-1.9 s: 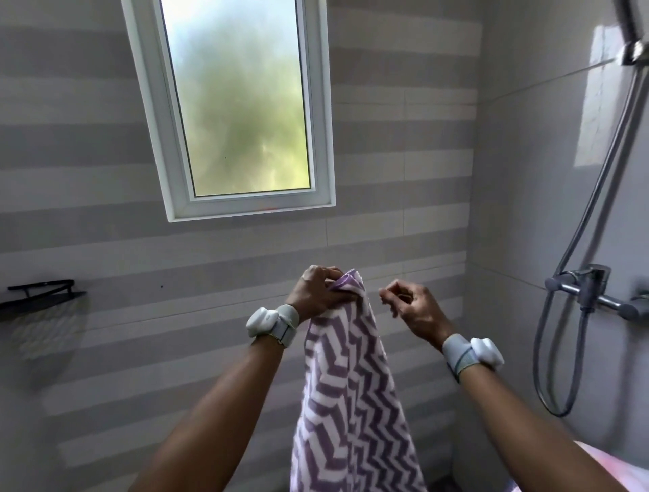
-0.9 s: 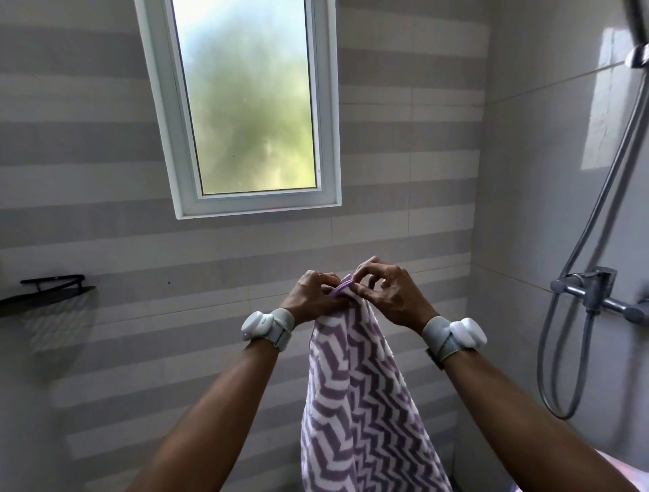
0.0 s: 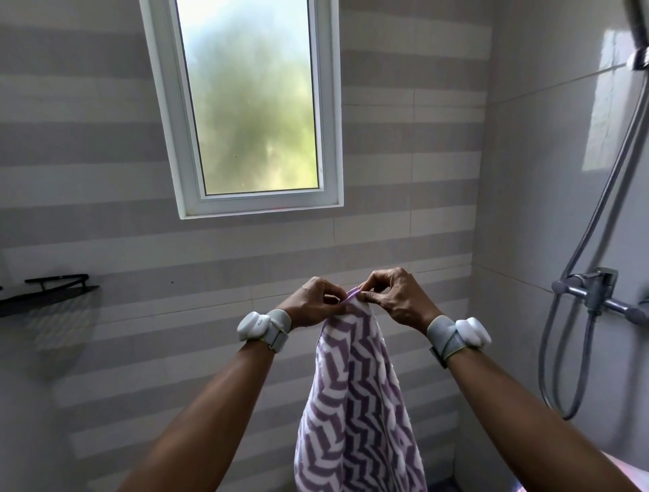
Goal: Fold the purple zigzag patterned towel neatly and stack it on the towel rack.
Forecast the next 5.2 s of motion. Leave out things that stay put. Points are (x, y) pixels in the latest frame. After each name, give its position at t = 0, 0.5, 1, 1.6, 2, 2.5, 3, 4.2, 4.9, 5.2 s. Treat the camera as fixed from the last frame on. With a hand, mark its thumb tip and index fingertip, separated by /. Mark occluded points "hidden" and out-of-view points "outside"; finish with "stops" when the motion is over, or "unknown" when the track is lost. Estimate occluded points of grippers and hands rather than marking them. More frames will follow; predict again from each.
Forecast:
purple zigzag towel: (357, 404) (365, 403) (381, 378) (404, 368) (382, 373) (345, 377) (323, 358) (335, 383) (330, 349) (321, 344)
left hand: (352, 305)/(352, 306) (359, 305)/(357, 307) (343, 320)/(336, 331) (313, 320)/(307, 328) (300, 309)/(299, 311) (275, 282)/(278, 281) (257, 252)/(250, 260) (248, 317)/(254, 311) (237, 280)/(247, 275) (236, 284)/(245, 278)
right hand: (359, 296)/(363, 296) (365, 294)/(367, 287) (401, 246)/(399, 245) (439, 241)/(437, 241) (441, 259)/(440, 259) (429, 267)/(428, 267) (399, 259)/(403, 248) (396, 305)/(385, 296) (385, 281)/(380, 269) (389, 269)/(380, 266)

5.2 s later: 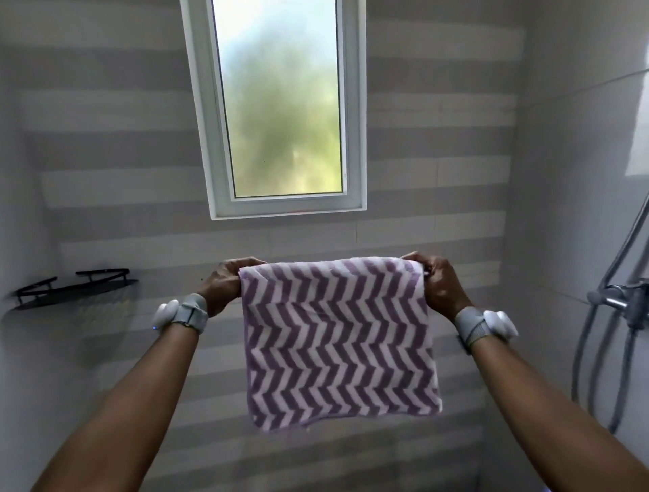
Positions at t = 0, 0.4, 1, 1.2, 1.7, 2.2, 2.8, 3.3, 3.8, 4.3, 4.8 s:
purple zigzag towel: (340, 342) (340, 321) (329, 314) (329, 326) (319, 320) (326, 345) (323, 308) (331, 326) (356, 348) (344, 316) (332, 321)
left hand: (261, 281)/(270, 275) (263, 257)/(255, 269) (258, 251)/(258, 256) (251, 266)/(253, 269) (251, 264)/(253, 268) (257, 289)/(254, 289) (249, 239)/(254, 247) (266, 286)/(263, 278) (258, 327)/(261, 318) (257, 297)/(258, 281) (244, 295)/(249, 295)
right hand: (410, 271)/(401, 267) (410, 255)/(400, 256) (384, 240)/(388, 235) (381, 253)/(384, 238) (383, 249)/(385, 240) (392, 271)/(393, 266) (401, 247)/(407, 241) (384, 292)/(383, 277) (440, 296)/(440, 292) (425, 281)/(416, 280) (411, 288)/(417, 289)

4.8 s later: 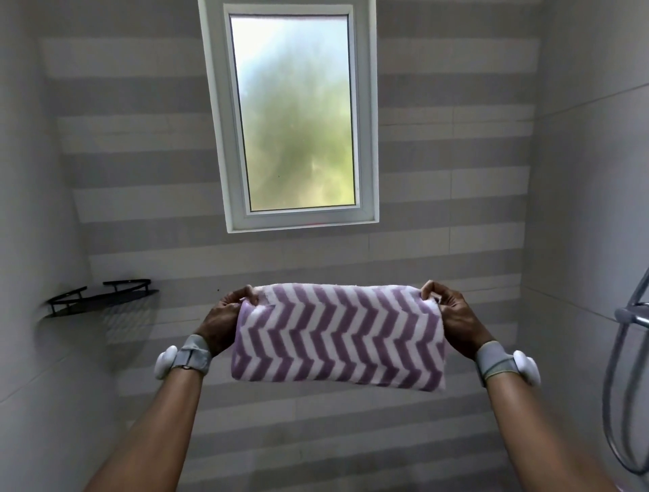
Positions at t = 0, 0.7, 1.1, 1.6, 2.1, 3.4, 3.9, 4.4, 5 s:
purple zigzag towel: (340, 336) (295, 343) (240, 291) outside hidden hidden hidden hidden outside
left hand: (254, 308)/(258, 308) (236, 322)/(218, 295) (157, 285)/(162, 262) outside unknown
right hand: (420, 304)/(426, 304) (366, 325)/(361, 297) (320, 273)/(307, 255) (160, 112)/(152, 88) outside unknown

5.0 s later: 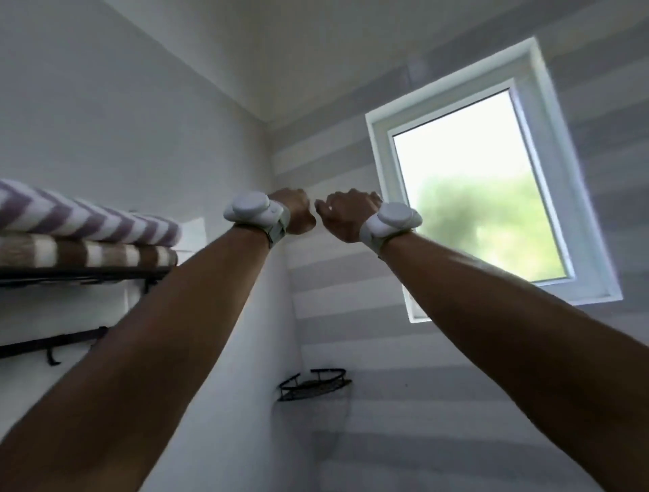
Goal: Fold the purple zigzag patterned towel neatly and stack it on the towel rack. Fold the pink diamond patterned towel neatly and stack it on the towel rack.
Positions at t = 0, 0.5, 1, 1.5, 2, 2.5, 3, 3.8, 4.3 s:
left hand: (306, 215)/(295, 210) outside outside unknown
right hand: (314, 199)/(329, 212) outside unknown

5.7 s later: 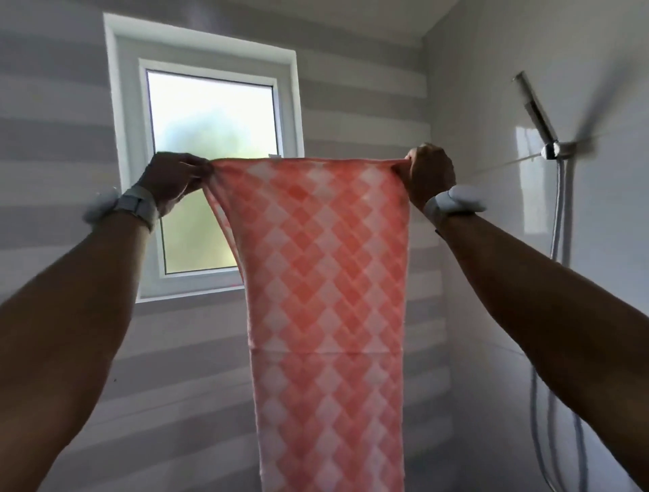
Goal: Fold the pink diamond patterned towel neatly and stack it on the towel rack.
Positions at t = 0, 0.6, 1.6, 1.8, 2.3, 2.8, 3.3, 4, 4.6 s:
pink diamond patterned towel: (327, 325) (262, 371) (272, 391) (280, 390) (301, 388) (310, 390) (312, 409) (329, 402) (328, 412)
left hand: (209, 178)/(211, 172) (171, 258)/(177, 256) (198, 268)/(196, 270) (203, 267)/(200, 271) (218, 261)/(220, 261) (235, 263)/(224, 273) (232, 277)/(223, 278) (252, 311)/(248, 296) (241, 282)/(240, 266)
right hand: (395, 163)/(408, 169) (341, 246)/(354, 253) (358, 266)/(356, 254) (370, 259)/(361, 256) (380, 264)/(388, 270) (383, 270)/(382, 260) (385, 261)/(383, 258) (365, 286)/(369, 272) (384, 254)/(373, 251)

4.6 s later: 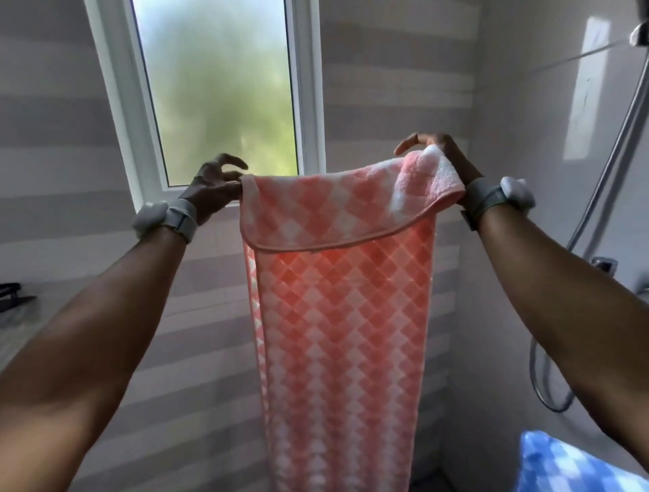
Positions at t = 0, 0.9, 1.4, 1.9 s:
pink diamond patterned towel: (343, 325) (351, 336) (351, 323) (339, 299)
left hand: (250, 192)/(248, 174) (269, 205)/(267, 196) (256, 185)/(265, 185) (251, 176)/(257, 147)
right hand: (415, 162)/(402, 158) (428, 186)/(427, 188) (423, 161)/(418, 166) (415, 165)/(416, 151)

